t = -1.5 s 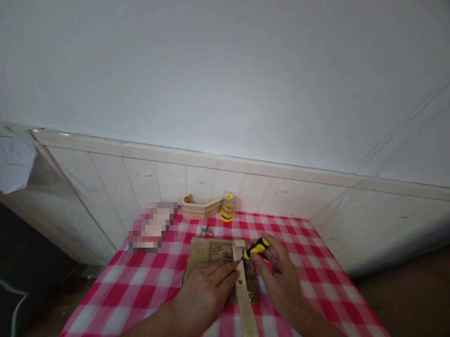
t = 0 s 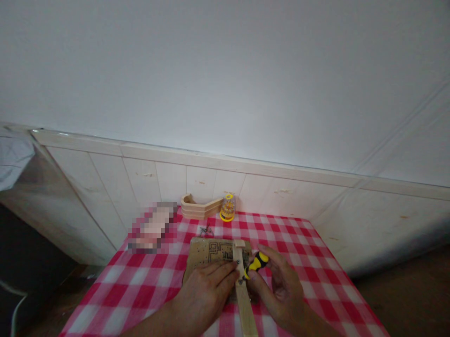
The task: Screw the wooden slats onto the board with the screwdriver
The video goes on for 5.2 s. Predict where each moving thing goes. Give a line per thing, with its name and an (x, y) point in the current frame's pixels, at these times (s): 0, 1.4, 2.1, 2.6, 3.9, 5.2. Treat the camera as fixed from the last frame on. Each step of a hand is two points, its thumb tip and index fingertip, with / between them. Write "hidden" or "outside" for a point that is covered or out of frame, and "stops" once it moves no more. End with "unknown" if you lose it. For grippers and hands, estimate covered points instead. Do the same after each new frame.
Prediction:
yellow and black screwdriver: (255, 265) (260, 255) (255, 250) (255, 251) (255, 265) (256, 248)
right hand: (255, 268)/(259, 247) (257, 257)/(266, 240) (255, 254)/(258, 234) (253, 253)/(260, 239) (252, 266)/(256, 247) (255, 252)/(260, 234)

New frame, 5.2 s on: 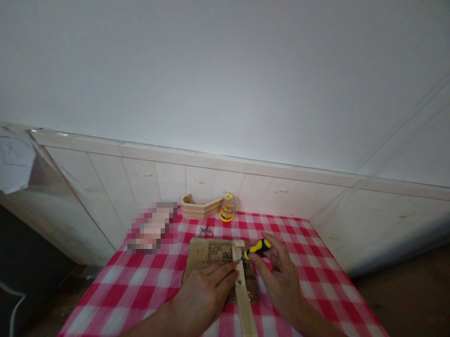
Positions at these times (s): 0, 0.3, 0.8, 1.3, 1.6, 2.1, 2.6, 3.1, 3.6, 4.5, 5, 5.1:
yellow and black screwdriver: (256, 248) (253, 249) (255, 249) (258, 257) (255, 264) (254, 264) (255, 266) (258, 251) (255, 248) (254, 252) (257, 265) (256, 265)
right hand: (254, 252)/(259, 234) (256, 255)/(257, 234) (254, 252)/(257, 235) (257, 259)/(263, 241) (255, 267)/(258, 247) (253, 268)/(256, 247) (251, 269)/(257, 251) (258, 253)/(264, 237) (256, 252)/(257, 233) (252, 255)/(256, 239) (256, 266)/(260, 246) (255, 268)/(258, 248)

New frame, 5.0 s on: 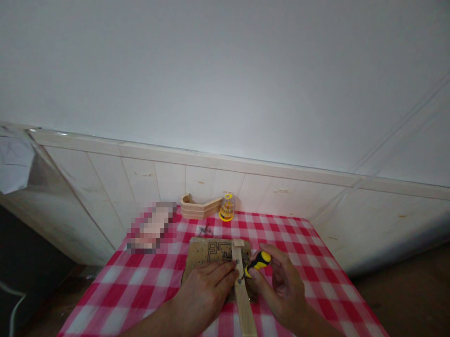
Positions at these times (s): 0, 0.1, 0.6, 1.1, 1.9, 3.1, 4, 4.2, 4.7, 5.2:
yellow and black screwdriver: (257, 264) (255, 265) (254, 265) (255, 264) (256, 248) (257, 264) (254, 268) (254, 268) (259, 251) (255, 250)
right hand: (256, 266)/(260, 246) (255, 268)/(258, 247) (252, 268)/(255, 248) (251, 266)/(256, 248) (255, 252)/(258, 232) (255, 262)/(259, 245) (254, 274)/(253, 254) (253, 273)/(255, 253) (260, 255)/(263, 238) (256, 253)/(257, 232)

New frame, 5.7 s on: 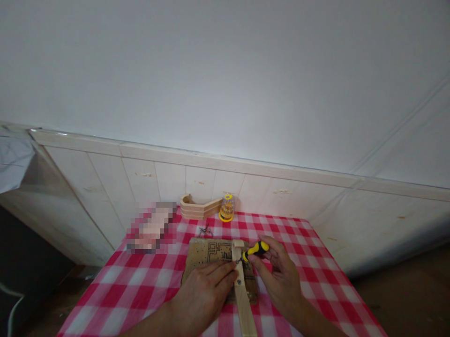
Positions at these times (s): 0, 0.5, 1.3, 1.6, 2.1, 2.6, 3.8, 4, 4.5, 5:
yellow and black screwdriver: (255, 250) (258, 262) (254, 266) (254, 265) (259, 253) (255, 248) (257, 258) (255, 267) (253, 264) (255, 262)
right hand: (253, 253)/(256, 237) (257, 263)/(261, 245) (252, 269)/(254, 248) (251, 267)/(255, 249) (256, 255)/(263, 239) (255, 252)/(260, 232) (257, 261)/(261, 243) (256, 270)/(258, 251) (253, 269)/(254, 247) (253, 264)/(259, 244)

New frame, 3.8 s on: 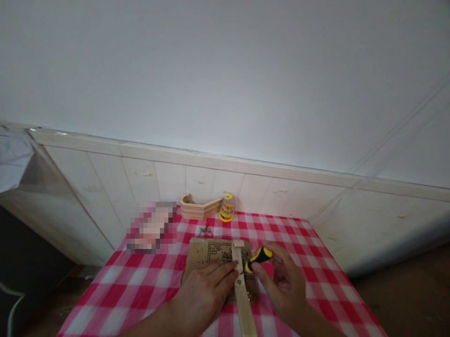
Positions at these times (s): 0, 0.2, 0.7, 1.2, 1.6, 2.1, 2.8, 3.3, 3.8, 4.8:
yellow and black screwdriver: (257, 258) (255, 267) (253, 264) (255, 261) (256, 260) (256, 243) (254, 245) (253, 246) (258, 254) (252, 263)
right hand: (257, 260)/(261, 243) (256, 270)/(258, 251) (253, 269)/(254, 247) (253, 264)/(259, 244) (255, 261)/(260, 241) (256, 246)/(261, 225) (254, 249)/(257, 227) (250, 249)/(256, 230) (257, 257)/(263, 236) (250, 265)/(254, 246)

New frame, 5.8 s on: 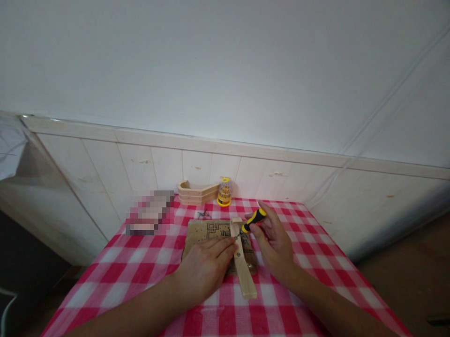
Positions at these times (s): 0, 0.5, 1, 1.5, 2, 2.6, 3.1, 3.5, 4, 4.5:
yellow and black screwdriver: (253, 220) (251, 225) (253, 225) (255, 233) (251, 238) (251, 237) (255, 231) (254, 221) stops
right hand: (253, 223)/(256, 203) (248, 228)/(251, 211) (247, 228)/(255, 214) (252, 235)/(257, 216) (251, 243)/(251, 218) (249, 239)/(250, 221) (251, 233)/(256, 215) (251, 223)/(255, 206) (254, 225)/(253, 206) (249, 226)/(253, 210)

